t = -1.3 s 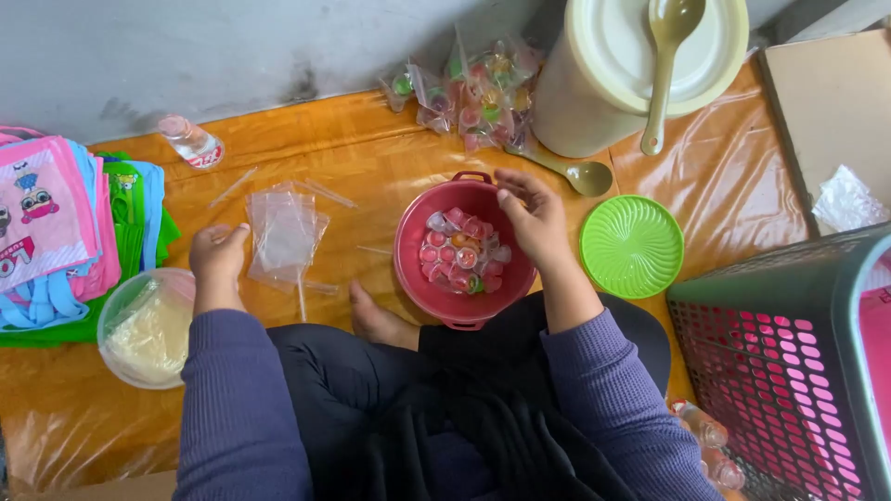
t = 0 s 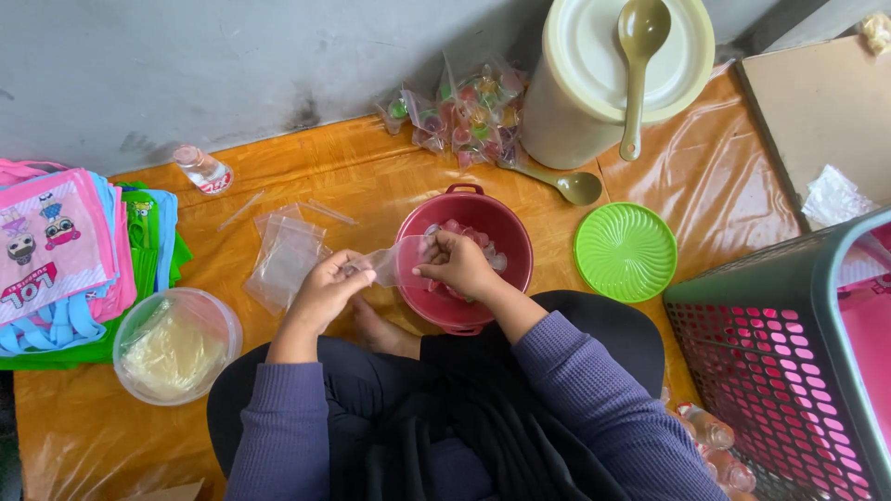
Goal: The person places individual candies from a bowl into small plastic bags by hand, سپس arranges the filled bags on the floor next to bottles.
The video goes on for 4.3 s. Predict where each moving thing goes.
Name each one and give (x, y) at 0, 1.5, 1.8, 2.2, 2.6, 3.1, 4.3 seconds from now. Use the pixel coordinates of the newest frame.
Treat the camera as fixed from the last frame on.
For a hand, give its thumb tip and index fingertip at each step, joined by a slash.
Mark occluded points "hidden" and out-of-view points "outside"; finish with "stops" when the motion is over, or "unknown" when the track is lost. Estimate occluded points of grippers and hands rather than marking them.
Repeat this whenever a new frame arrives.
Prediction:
small clear plastic bag: (390, 263) (390, 260) (396, 279) (397, 280) (391, 310) (390, 309) (383, 277)
left hand: (371, 277)/(372, 263) (357, 255)/(340, 243) (424, 304)/(388, 244) (422, 297)/(403, 251) (410, 281)/(416, 281) (404, 277)/(415, 275) (412, 301)/(397, 255)
right hand: (417, 274)/(421, 253) (431, 257)/(435, 226) (404, 284)/(404, 280) (403, 275)/(412, 283) (409, 291)/(400, 260) (404, 288)/(404, 280) (496, 302)/(486, 288)

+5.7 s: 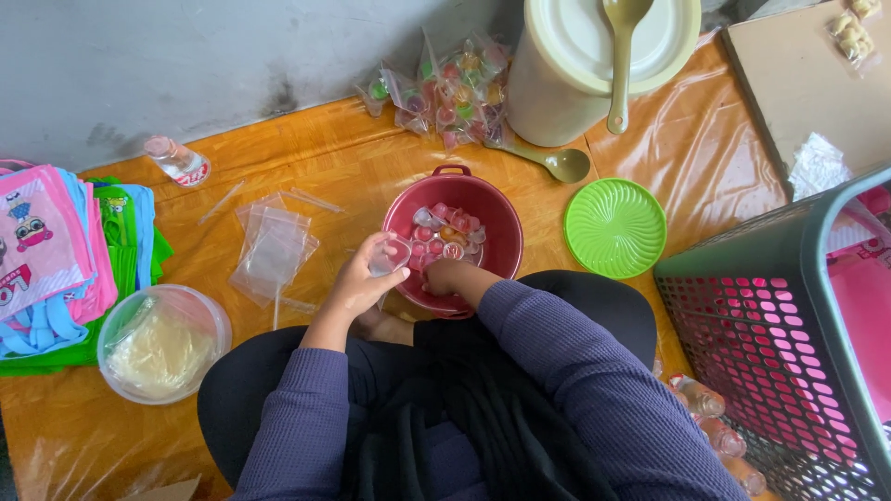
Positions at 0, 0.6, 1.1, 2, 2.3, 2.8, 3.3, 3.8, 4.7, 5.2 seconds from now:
small clear plastic bag: (387, 257) (391, 252) (390, 256) (391, 259) (392, 259) (395, 259) (410, 290) (403, 275) (414, 274) (414, 275)
green jelly candy cup: hidden (444, 279) hidden hidden hidden (443, 230) (411, 281) (409, 278) (420, 273) (421, 274)
left hand: (408, 274)/(390, 237) (408, 274)/(390, 237) (407, 274)/(391, 237) (409, 275)/(396, 238) (408, 276)/(395, 239) (409, 282)/(397, 240) (412, 309)/(417, 261) (396, 270)/(398, 256) (410, 260)/(415, 248) (409, 264)/(412, 259)
right hand: (422, 290)/(429, 285) (409, 226)/(394, 215) (434, 293)/(437, 284) (456, 236)/(453, 232) (461, 282)/(460, 265) (430, 250)/(417, 220) (438, 295)/(425, 283) (421, 274)/(426, 235) (420, 261)/(421, 253) (416, 267)/(416, 260)

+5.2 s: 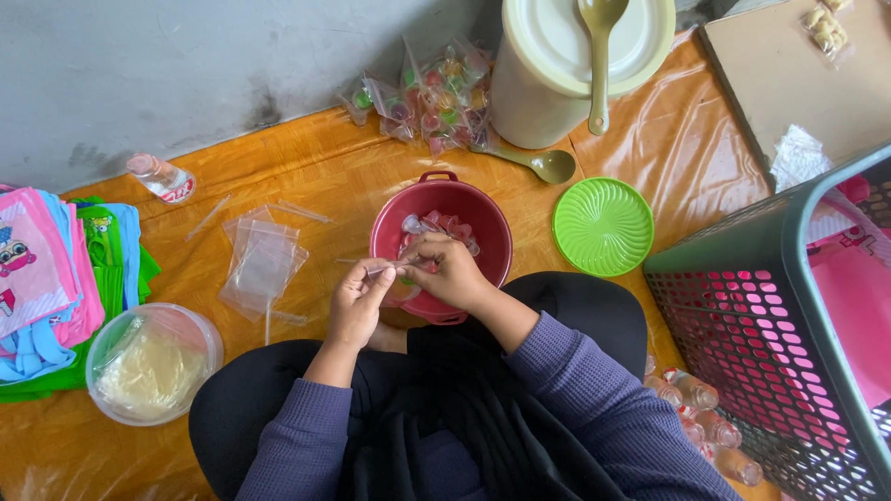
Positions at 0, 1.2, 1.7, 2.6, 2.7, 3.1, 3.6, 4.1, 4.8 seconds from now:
small clear plastic bag: (398, 281) (401, 160) stops
small clear plastic bag: (262, 262) (266, 250) (260, 258) (389, 305) (391, 308) (377, 297) (387, 298) (366, 271) (377, 266)
green jelly candy cup: (405, 280) (416, 164) stops
left hand: (391, 271)/(394, 266) (292, 284)/(264, 267) (251, 277)/(259, 271) (393, 290)/(381, 272) (391, 287)/(380, 286) (384, 279)/(373, 269) (391, 288)/(392, 271) (392, 287)/(372, 254) (396, 290)/(379, 253)
right hand: (398, 274)/(397, 267) (441, 198)/(436, 187) (433, 217)/(425, 207) (389, 279)/(387, 268) (398, 267)/(395, 262) (403, 266)/(401, 263) (400, 291)/(388, 294) (430, 238)/(426, 235) (416, 249)/(417, 236)

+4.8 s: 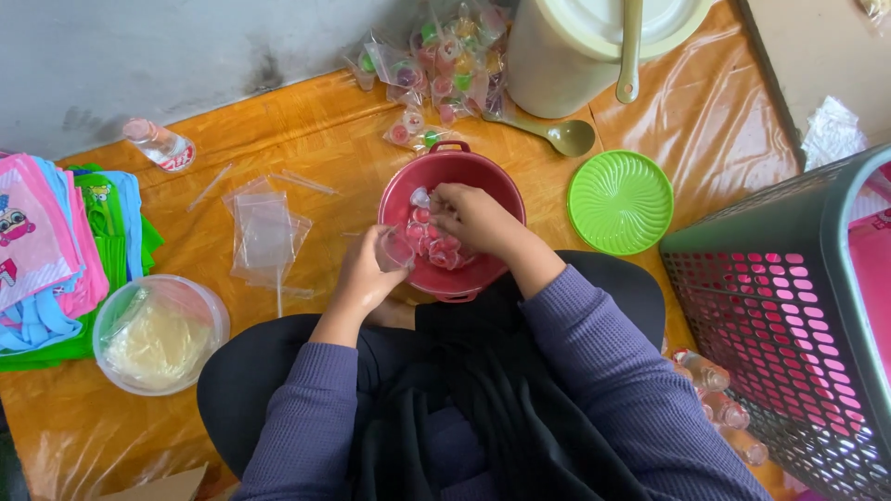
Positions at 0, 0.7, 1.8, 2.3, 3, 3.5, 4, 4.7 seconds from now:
small clear plastic bag: (394, 250) (389, 245) (383, 239) (375, 237) (377, 239) (383, 239) (395, 259) (413, 257)
orange jelly candy cup: (446, 216) (446, 216) hidden hidden hidden (424, 220) (395, 258) hidden
left hand: (411, 274)/(393, 234) (411, 258)/(391, 232) (402, 257)/(384, 225) (394, 252)/(379, 219) (396, 257)/(382, 222) (395, 267)/(386, 223) (402, 278)/(402, 233) (428, 261)/(419, 255)
right hand: (433, 231)/(434, 217) (448, 280)/(452, 270) (448, 232)/(439, 220) (460, 239)/(458, 239) (430, 261)/(433, 252) (421, 240)/(414, 215) (420, 249)/(387, 234) (433, 247)/(431, 222)

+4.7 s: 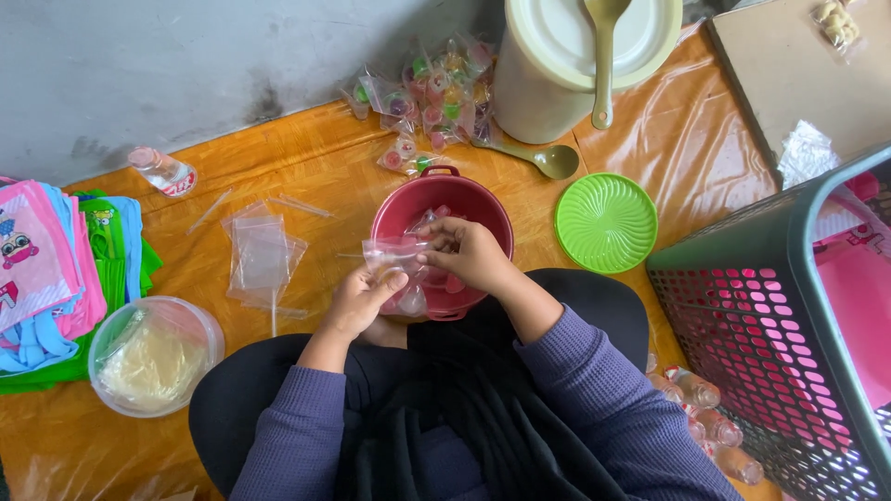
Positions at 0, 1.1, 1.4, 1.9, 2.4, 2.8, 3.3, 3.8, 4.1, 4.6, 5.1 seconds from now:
small clear plastic bag: (400, 274) (400, 270) (398, 268) (436, 253) (406, 82) stops
small clear plastic bag: (260, 253) (260, 253) (260, 253) (260, 253) (260, 249) (273, 258) (389, 290) (397, 288) (403, 301) (390, 257) (383, 295)
orange jelly candy cup: hidden hidden hidden (425, 252) (417, 76) stops
left hand: (411, 277)/(404, 271) (390, 260)/(392, 257) (383, 259)/(386, 257) (353, 266)/(346, 244) (262, 264)/(227, 255) (264, 285)/(243, 271) (362, 320)/(374, 284) (405, 298)/(395, 279) (408, 315)/(408, 301) (371, 257)/(359, 242) (392, 268)/(374, 263)
right hand: (416, 263)/(415, 240) (395, 262)/(396, 257) (405, 261)/(412, 254) (431, 239)/(432, 237) (453, 186)/(450, 172) (432, 211)/(423, 201) (401, 272)/(394, 247) (396, 297)/(393, 277) (418, 328)/(402, 296) (411, 260)/(395, 245) (392, 280)/(389, 259)

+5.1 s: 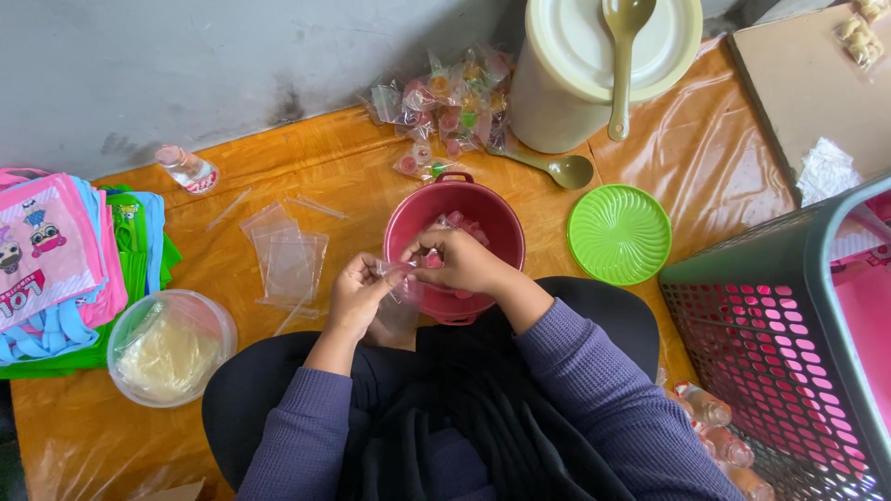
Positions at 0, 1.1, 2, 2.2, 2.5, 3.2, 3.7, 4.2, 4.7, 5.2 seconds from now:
small clear plastic bag: (397, 296) (393, 310) (386, 272) (391, 274) (395, 271) (389, 267) (396, 271) (419, 300) (400, 274) (399, 267)
pink jelly candy cup: hidden hidden hidden (427, 244) (393, 268) hidden hidden hidden hidden hidden
red jelly candy cup: hidden hidden hidden hidden hidden hidden (404, 262) (428, 319) (397, 281) hidden
left hand: (406, 271)/(389, 265) (412, 288)/(405, 274) (394, 295)/(385, 259) (399, 296)/(391, 260) (414, 287)/(398, 253) (399, 287)/(391, 256) (410, 293)/(393, 250) (422, 300)/(408, 250) (386, 261)/(392, 257) (384, 255)/(385, 257)
right hand: (406, 282)/(404, 262) (423, 324)/(413, 321) (439, 303)/(438, 293) (428, 253)/(420, 237) (410, 270)/(384, 248) (440, 300)/(446, 293) (410, 274)/(394, 246) (426, 288)/(422, 280) (412, 260)/(415, 246) (396, 261)/(400, 255)

